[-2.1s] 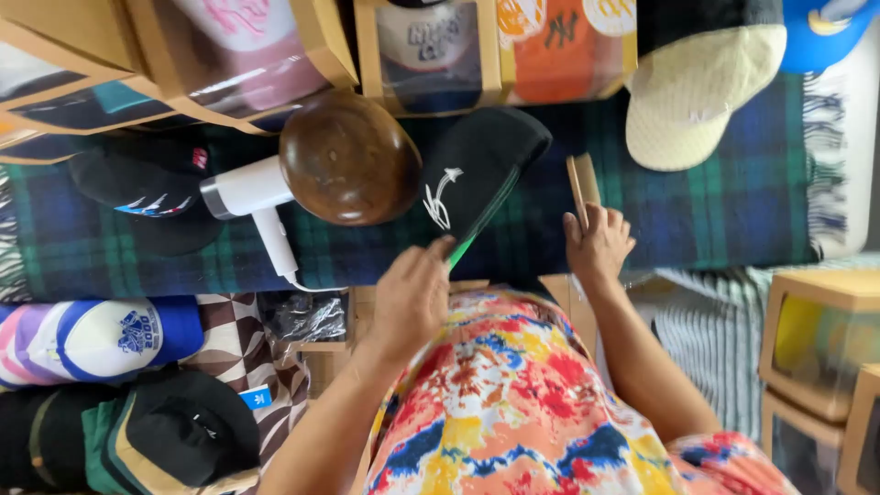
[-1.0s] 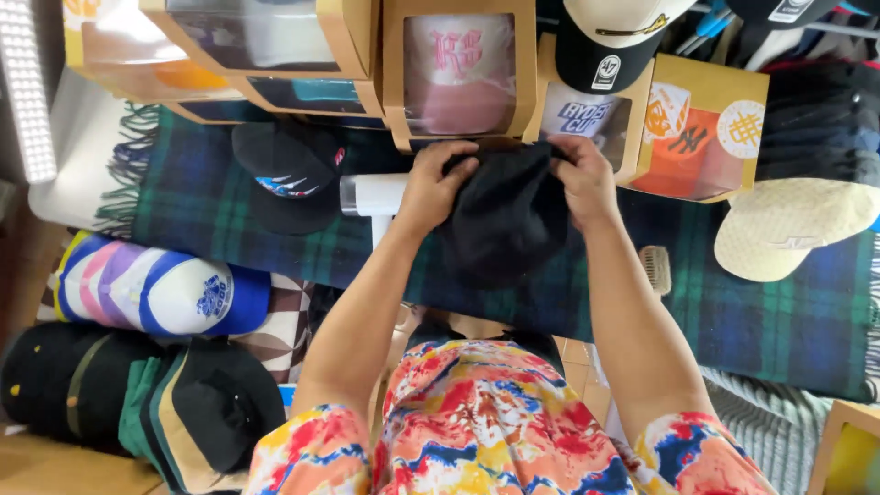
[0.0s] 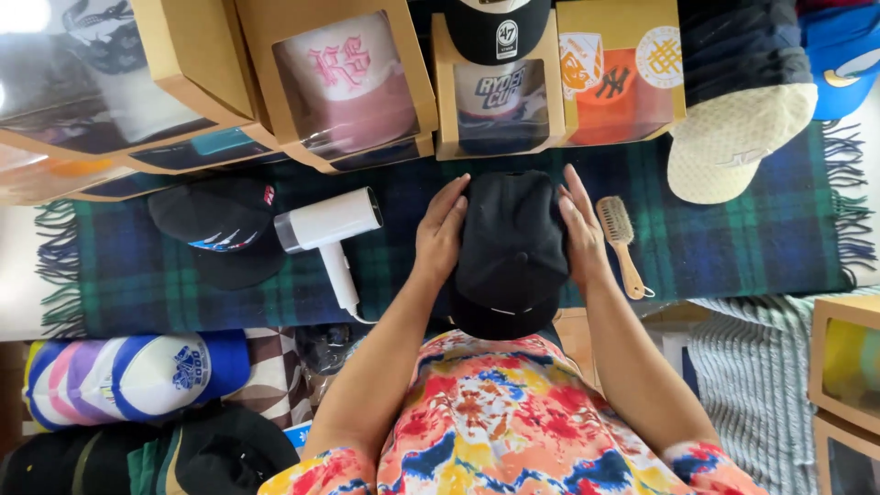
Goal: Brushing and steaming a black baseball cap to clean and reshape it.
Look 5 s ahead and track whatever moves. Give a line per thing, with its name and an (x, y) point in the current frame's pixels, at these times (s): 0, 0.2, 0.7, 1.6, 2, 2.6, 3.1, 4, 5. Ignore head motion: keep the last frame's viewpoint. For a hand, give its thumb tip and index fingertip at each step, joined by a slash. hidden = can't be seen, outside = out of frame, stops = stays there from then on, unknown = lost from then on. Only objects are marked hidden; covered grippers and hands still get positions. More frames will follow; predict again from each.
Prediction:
black baseball cap with white script logo: (510, 252) (501, 248) (498, 246) (502, 251) (496, 245) (500, 250) (499, 231) stops
wooden bristle brush: (622, 242) (622, 242) (622, 242) (611, 227) (612, 214) (563, 183) (536, 182) (565, 193) (537, 193)
left hand: (460, 202)/(465, 178) (443, 202)/(453, 191) (454, 299)/(445, 281) (465, 264)/(428, 227) (470, 309)/(459, 299) (470, 308)/(461, 297) (540, 273)/(533, 255) stops
right hand: (563, 203)/(570, 171) (547, 186)/(531, 176) (536, 289)/(539, 275) (605, 242)/(630, 234) (617, 248)/(625, 242) (587, 210)/(578, 187) (573, 226)/(564, 210) (591, 225)/(583, 204) (570, 232)/(559, 214)

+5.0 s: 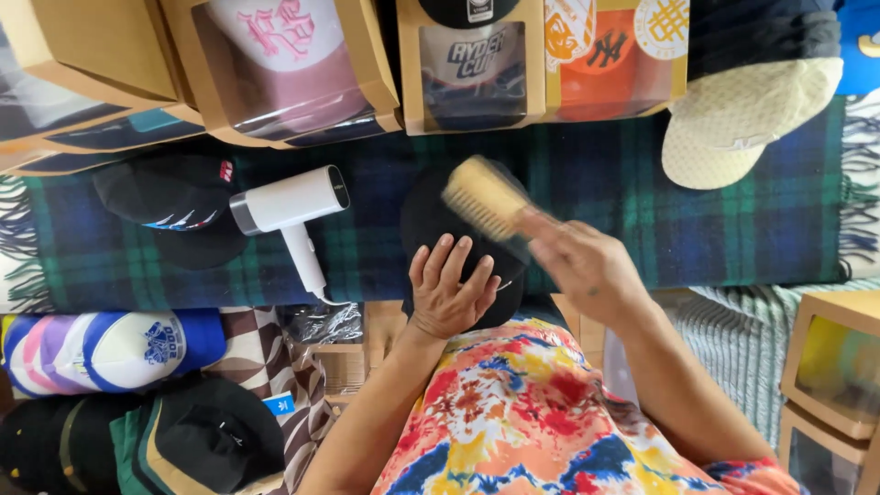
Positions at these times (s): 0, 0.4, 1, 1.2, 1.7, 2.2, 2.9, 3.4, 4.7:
black baseball cap with white script logo: (461, 234) (467, 237) (463, 239) (465, 236) (467, 235) (475, 239) (466, 235) (484, 220) (459, 236)
wooden bristle brush: (492, 202) (538, 181) (510, 202) (547, 198) (534, 191) (553, 244) (536, 186) (447, 240) (492, 187)
left hand: (497, 281)/(490, 259) (497, 282)/(491, 262) (495, 284)/(490, 261) (495, 284)/(490, 260) (495, 283)/(490, 260) (443, 285)/(416, 256) (429, 288)/(430, 286) (490, 294)/(482, 266) (463, 213)/(427, 215)
right hand: (531, 244)/(519, 223) (560, 224)/(561, 195) (543, 255)/(540, 220) (557, 245)/(562, 212) (548, 217)/(547, 202) (560, 273)/(550, 290) (553, 224)/(551, 233) (483, 291)/(483, 281) (466, 274)/(458, 262)

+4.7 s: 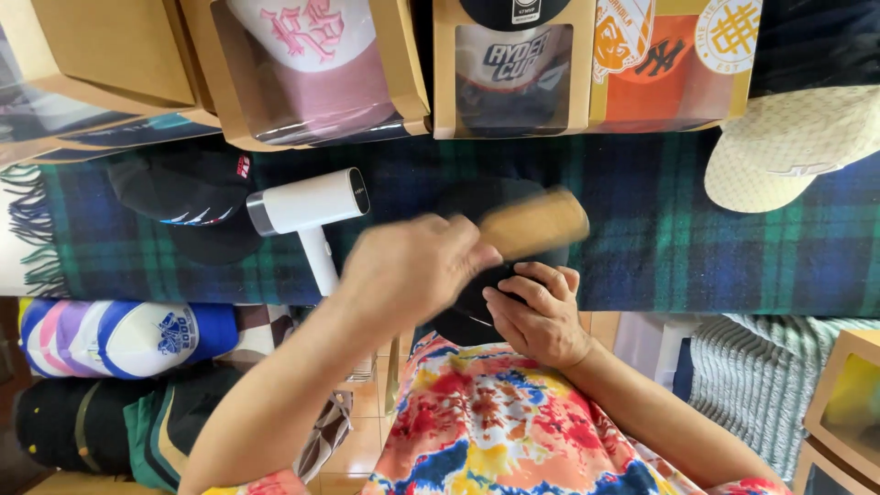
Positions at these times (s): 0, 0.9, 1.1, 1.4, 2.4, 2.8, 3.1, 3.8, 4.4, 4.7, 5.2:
wooden bristle brush: (529, 227) (541, 197) (450, 180) (512, 232) (463, 272) (423, 267) (399, 272) (471, 278) (428, 241) (433, 215) (427, 206)
left hand: (496, 253)/(457, 249) (525, 194)/(477, 206) (425, 173)/(400, 197) (485, 263)/(445, 262) (451, 320)/(441, 305) (410, 311)/(406, 302) (397, 311)/(402, 312) (449, 323)/(436, 318) (407, 285)/(389, 276) (405, 258)/(398, 259) (400, 249)/(386, 236)
right hand: (491, 308)/(484, 296) (488, 308)/(485, 298) (492, 305)/(486, 296) (509, 290)/(509, 287) (538, 228)/(546, 196) (536, 229)/(546, 195) (538, 230)/(548, 196) (544, 228)/(550, 194) stops

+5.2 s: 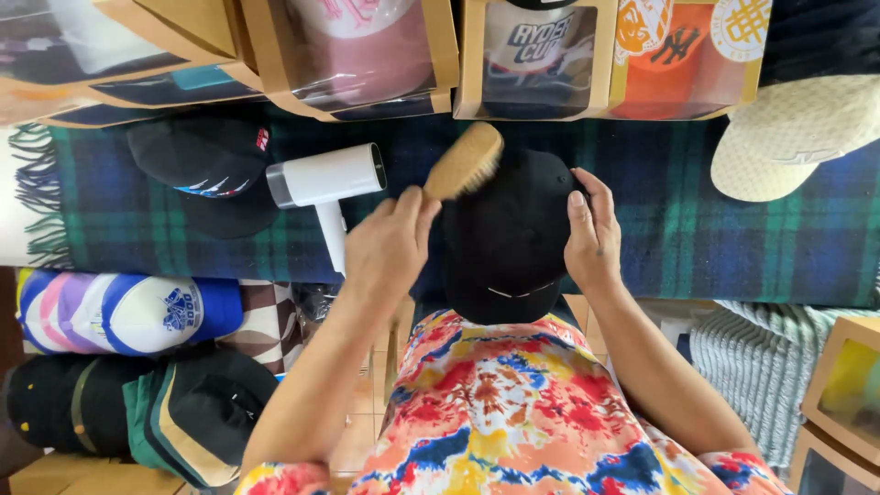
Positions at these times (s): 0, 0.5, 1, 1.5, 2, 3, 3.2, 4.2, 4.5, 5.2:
black baseball cap with white script logo: (507, 234) (512, 234) (522, 251) (509, 231) (510, 240) (514, 229) (509, 236) (514, 222) (515, 216) (520, 214)
wooden bristle brush: (461, 166) (478, 143) (537, 187) (511, 263) (435, 250) (619, 201) (540, 215) (614, 214) (472, 322) (482, 303)
left hand: (434, 207)/(418, 197) (447, 150)/(424, 165) (510, 224)/(476, 233) (495, 305)/(476, 299) (430, 290)/(425, 295) (475, 287)/(471, 271) (464, 286)/(463, 278) (471, 295)/(465, 284) (432, 279)/(450, 275) (456, 276)/(457, 270)
right hand: (576, 193)/(578, 169) (584, 190)/(582, 170) (584, 193)/(580, 172) (584, 194)/(575, 175) (589, 193)/(586, 175) (628, 255)/(627, 250) (574, 258)/(577, 253) (627, 254)/(623, 267) (509, 351)/(519, 338) (512, 325)/(519, 322)

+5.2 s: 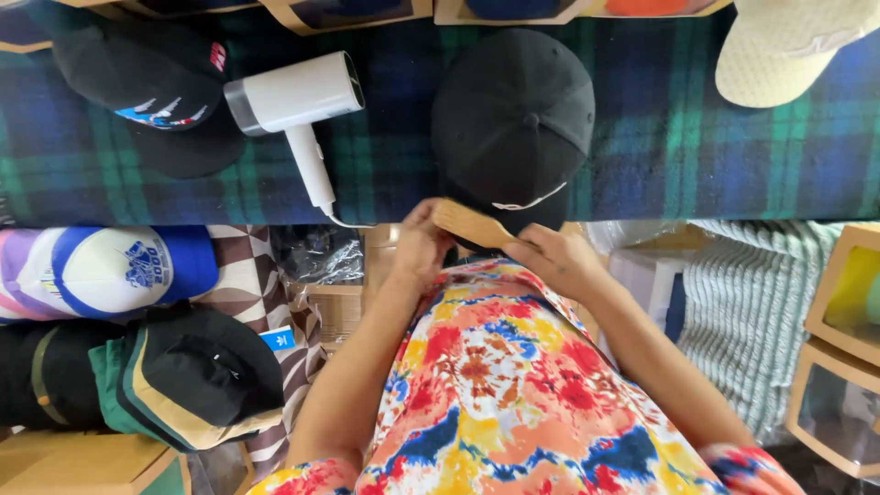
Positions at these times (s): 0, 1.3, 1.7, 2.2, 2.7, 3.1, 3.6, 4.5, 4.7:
black baseball cap with white script logo: (512, 135) (511, 136) (509, 136) (504, 135) (502, 142) (504, 139) (501, 141) (522, 111) (527, 112)
wooden bristle brush: (476, 227) (456, 205) (540, 239) (567, 203) (677, 103) (633, 139) (663, 163) (577, 154) (600, 111)
left hand: (446, 210)/(447, 203) (405, 204)/(454, 206) (455, 217)/(452, 212) (438, 211)/(437, 199) (439, 211)/(438, 200) (440, 211)/(437, 199) (438, 212)/(437, 202) (551, 182)/(534, 134) (550, 183)/(534, 132)
right hand: (510, 247)/(517, 247) (483, 234)/(504, 235) (581, 245)/(587, 248) (604, 210)/(615, 201) (689, 146)/(687, 157) (652, 177)/(656, 180) (680, 196)/(690, 199) (587, 210)/(593, 223) (597, 159)/(587, 158)

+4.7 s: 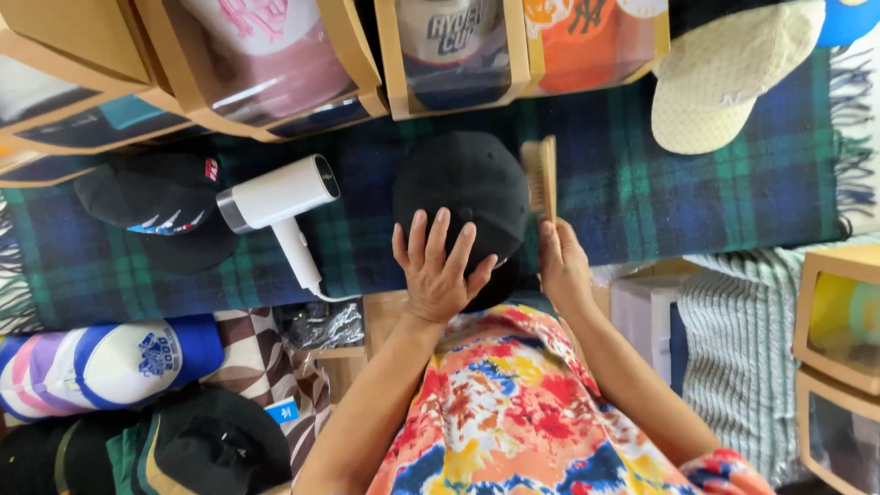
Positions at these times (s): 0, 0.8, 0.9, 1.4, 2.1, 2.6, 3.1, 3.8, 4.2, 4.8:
black baseball cap with white script logo: (461, 209) (462, 207) (464, 206) (460, 211) (444, 213) (456, 217) (451, 215) (450, 220) (455, 232) (453, 229)
wooden bristle brush: (543, 183) (525, 166) (536, 170) (526, 168) (512, 191) (410, 148) (369, 193) (453, 219) (389, 250) (387, 258)
left hand: (495, 261)/(472, 223) (493, 259)/(473, 225) (494, 260)/(474, 225) (497, 260)/(475, 226) (525, 283)/(505, 236) (376, 166)/(368, 182) (365, 169)/(354, 175) (431, 272)/(435, 239) (401, 284)/(379, 255) (391, 290)/(373, 264)
right hand: (546, 226)/(540, 222) (542, 190)/(537, 191) (553, 195)/(551, 189) (554, 211)/(543, 198) (526, 246)/(541, 239) (459, 259)/(457, 245) (463, 248)/(460, 245) (486, 225)/(493, 196) (492, 227)/(493, 196) (494, 225)/(496, 192)

